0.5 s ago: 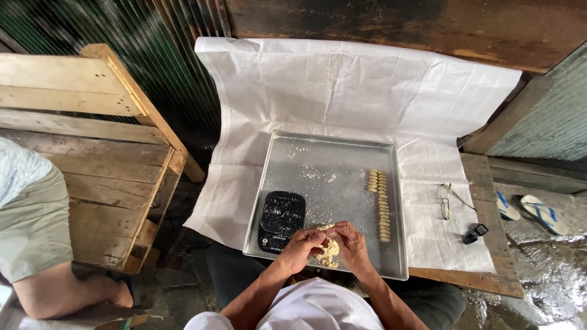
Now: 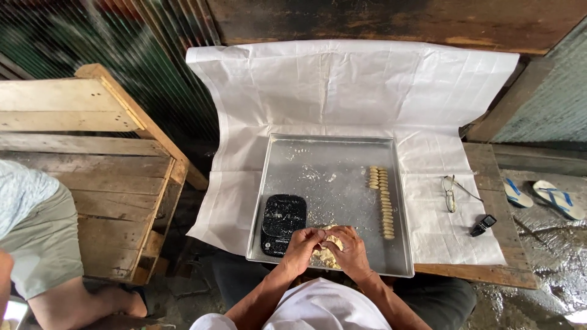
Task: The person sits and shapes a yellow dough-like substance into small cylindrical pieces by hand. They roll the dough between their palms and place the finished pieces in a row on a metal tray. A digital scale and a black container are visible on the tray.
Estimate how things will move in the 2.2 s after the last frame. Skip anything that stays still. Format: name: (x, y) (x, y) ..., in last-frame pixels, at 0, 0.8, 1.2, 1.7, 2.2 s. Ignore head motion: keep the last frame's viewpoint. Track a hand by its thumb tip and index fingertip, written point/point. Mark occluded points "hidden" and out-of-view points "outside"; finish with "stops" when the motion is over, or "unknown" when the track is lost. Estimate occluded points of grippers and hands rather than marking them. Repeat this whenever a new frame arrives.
right hand: (324, 242)/(326, 232) (322, 238)/(321, 236) (327, 232)/(325, 236) (326, 233)/(323, 234) (334, 232)/(331, 232)

